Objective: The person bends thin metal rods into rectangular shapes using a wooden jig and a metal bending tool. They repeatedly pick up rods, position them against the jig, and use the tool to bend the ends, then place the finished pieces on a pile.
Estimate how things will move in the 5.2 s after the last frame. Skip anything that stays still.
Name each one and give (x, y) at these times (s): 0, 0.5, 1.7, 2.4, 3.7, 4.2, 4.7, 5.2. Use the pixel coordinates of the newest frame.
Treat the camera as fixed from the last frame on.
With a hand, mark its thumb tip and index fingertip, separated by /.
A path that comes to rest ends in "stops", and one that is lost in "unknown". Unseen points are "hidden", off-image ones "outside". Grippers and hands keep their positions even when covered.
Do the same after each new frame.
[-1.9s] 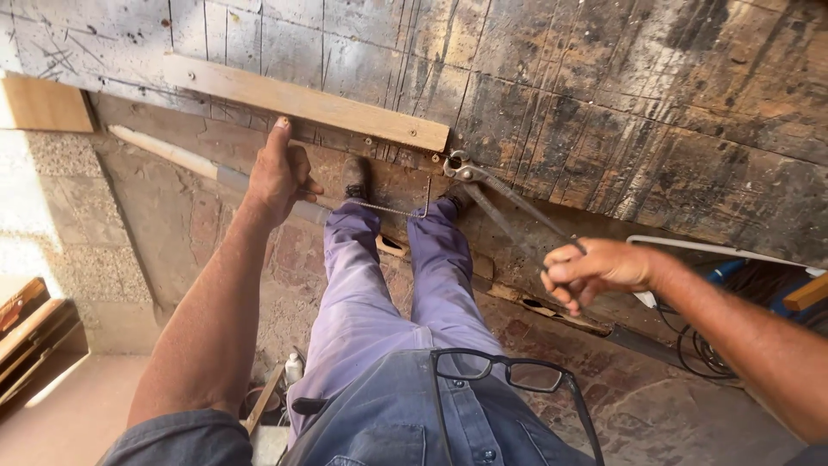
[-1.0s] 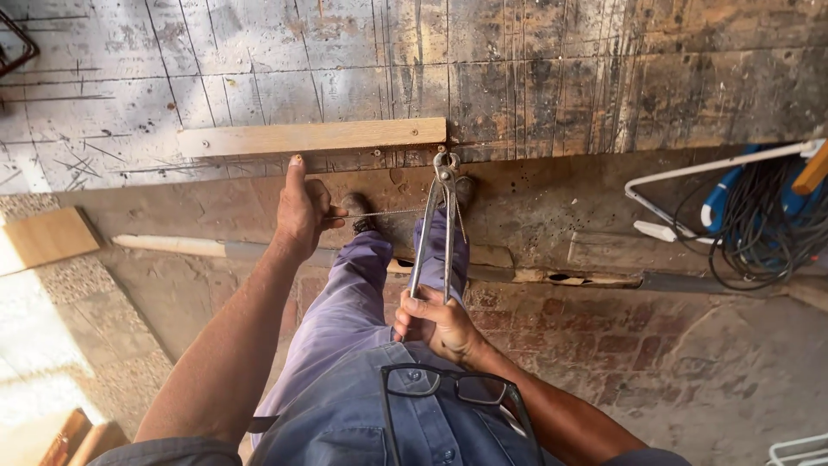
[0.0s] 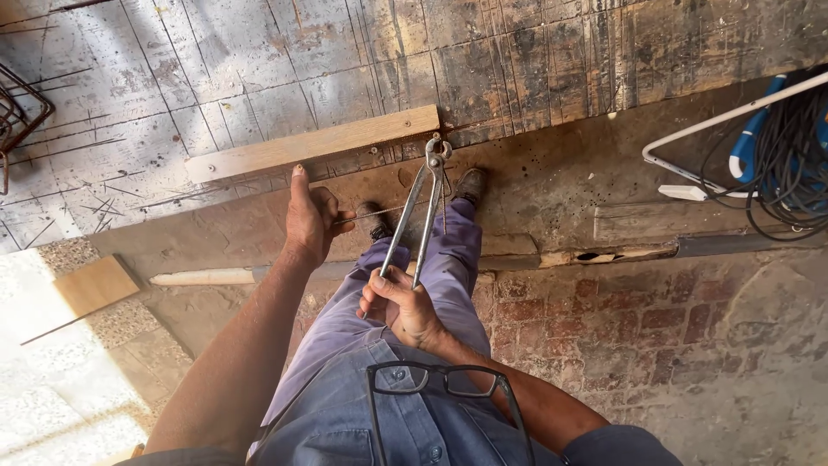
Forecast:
long metal pincers: (418, 214) (412, 214) (494, 135) (432, 81) (545, 148) (523, 156) (519, 157) (486, 200)
thin metal rod bent into a rectangle: (386, 210) (384, 210) (379, 191) (441, 185) (450, 200) (449, 198) (447, 198) (452, 209)
left hand: (299, 169)/(334, 210) (298, 169)/(333, 209) (307, 172)/(319, 180) (373, 164)/(398, 183) (375, 172)/(396, 178) stops
right hand: (370, 276)/(372, 280) (366, 272)/(366, 277) (465, 161)/(458, 172) (472, 137)/(478, 134) (575, 163)/(560, 165) (562, 156)/(542, 170) (556, 178)/(559, 191) (494, 266)/(494, 258)

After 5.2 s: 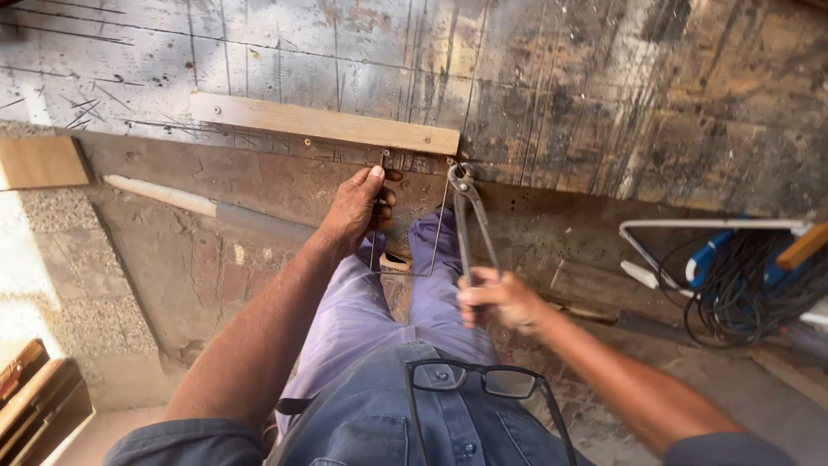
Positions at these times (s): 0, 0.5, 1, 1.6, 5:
long metal pincers: (472, 233) (418, 228) (402, 222) (469, 252) hidden
left hand: (380, 169)/(398, 176) (385, 165)/(399, 180) (390, 162)/(399, 176) (392, 271)/(393, 266) outside
right hand: (459, 297)/(461, 288) (365, 261)/(372, 259) (340, 235)/(348, 240) (451, 291)/(446, 287) unknown

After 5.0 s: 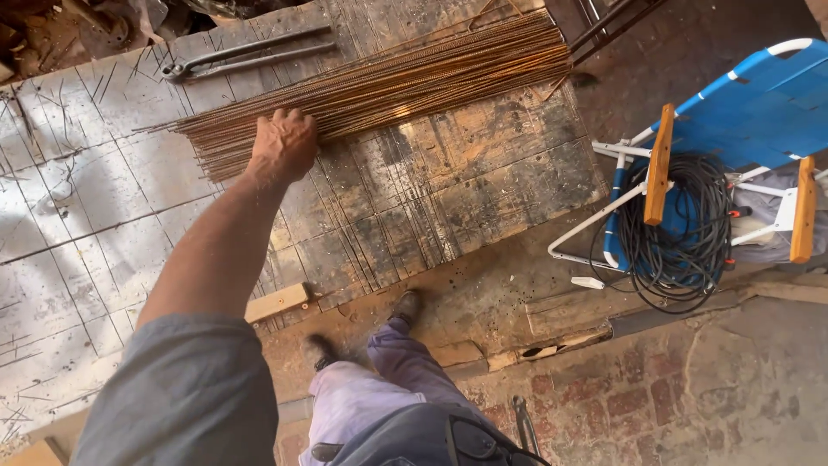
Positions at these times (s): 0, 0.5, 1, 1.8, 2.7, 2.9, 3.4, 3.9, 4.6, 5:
long metal pincers: hidden hidden (497, 441) (435, 408) (393, 374) (383, 354) (379, 316) (379, 317) (327, 375) (308, 369)
thin rusty metal rod: hidden (374, 132) (324, 171) (168, 346) (161, 362) (160, 359) (162, 371) (146, 376) stops
left hand: (306, 148)/(301, 136) (314, 168)/(317, 162) (256, 194)/(256, 193) (83, 388)/(56, 423) (70, 397)/(35, 408) (67, 394)/(20, 409) (70, 396)/(21, 413) (68, 402)/(24, 417) (68, 398)/(20, 414) (64, 397)/(17, 413)

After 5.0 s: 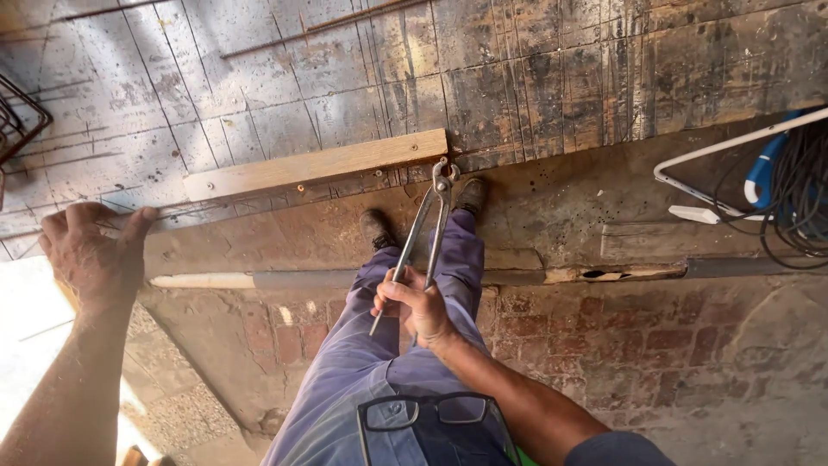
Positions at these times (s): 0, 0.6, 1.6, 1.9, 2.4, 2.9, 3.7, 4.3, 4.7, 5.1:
long metal pincers: (424, 236) (425, 240) (372, 98) (440, 103) (521, 84) (532, 73) (559, 166) (541, 180) (538, 193) (539, 184)
thin rusty metal rod: (246, 199) (241, 202) (317, 173) (343, 163) (415, 157) (461, 147) (492, 145) (494, 148) (490, 154) (494, 144)
left hand: (153, 209)/(105, 215) (158, 209)/(120, 216) (362, 208)/(395, 237) (311, 224)/(328, 213) (274, 214)/(284, 192) (299, 185)/(321, 195) (304, 185)/(325, 210) (301, 188)/(323, 214) (303, 190)/(324, 215) (308, 199)/(321, 208)
right hand: (383, 288)/(387, 283) (388, 284)/(388, 289) (354, 187)/(361, 184) (448, 192)/(454, 193) (541, 151)/(546, 142) (556, 133)/(559, 124) (593, 181)/(578, 189) (571, 182)/(559, 206) (565, 220)/(583, 234) (598, 205)/(575, 207)

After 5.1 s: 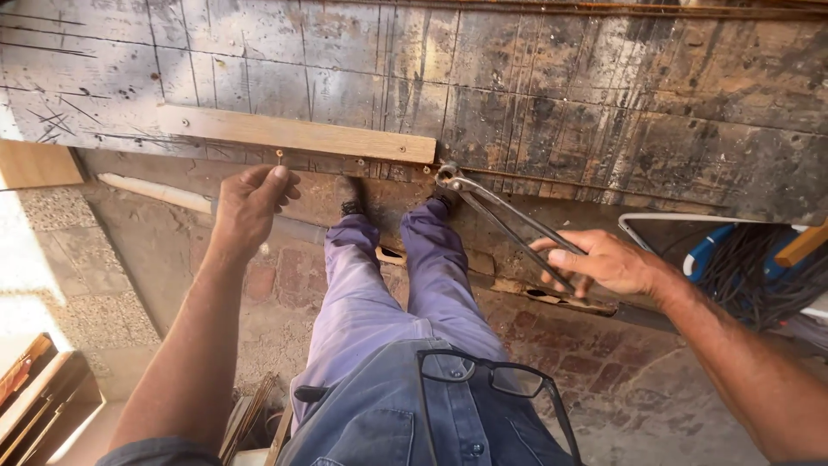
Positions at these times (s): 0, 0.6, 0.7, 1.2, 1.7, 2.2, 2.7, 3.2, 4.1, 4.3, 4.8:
long metal pincers: (507, 220) (507, 215) (507, 217) (497, 223) (441, 249) (399, 247) (387, 236) (405, 247) (465, 261) (468, 225) (465, 210)
thin rusty metal rod: (479, 172) (472, 176) (470, 177) (467, 178) (445, 199) (427, 205) (423, 202) (425, 205) (427, 207) (424, 205) (433, 203)
left hand: (286, 169)/(297, 180) (284, 167)/(297, 182) (277, 164)/(294, 183) (281, 157)/(296, 183) stops
right hand: (549, 259)/(531, 250) (550, 243)/(547, 272) (550, 246)/(552, 273) (534, 290)/(546, 288) (418, 325)/(418, 326) (344, 299)/(345, 303) (322, 281)/(321, 284) (364, 297)/(357, 298) (427, 320)/(423, 290) (422, 272)/(433, 264) (429, 259)/(431, 259)

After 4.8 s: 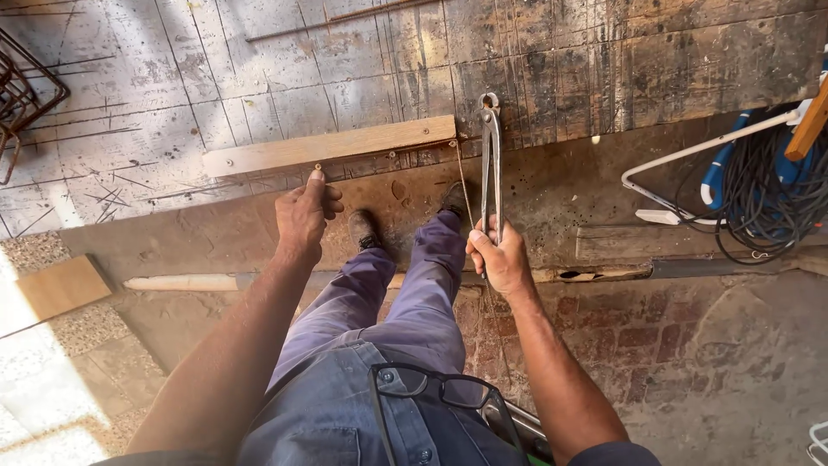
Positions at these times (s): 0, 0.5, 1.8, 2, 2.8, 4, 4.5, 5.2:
long metal pincers: (492, 175) (491, 175) (495, 150) (455, 113) (469, 58) (535, 180) (536, 173) (530, 172)
thin rusty metal rod: (462, 175) (463, 175) (458, 189) (458, 184) (457, 141) (452, 147) stops
left hand: (319, 169)/(339, 190) (320, 170)/(339, 191) (378, 218)/(385, 214) (393, 191)/(403, 193) (389, 163)/(405, 182) (388, 166)/(414, 178) stops
right hand: (472, 231)/(474, 232) (475, 233)/(476, 232) (523, 229)/(521, 216) (506, 178)/(505, 169) (493, 134)/(491, 121) (588, 190)/(561, 197) (586, 173)/(572, 199) (581, 200)/(587, 216)

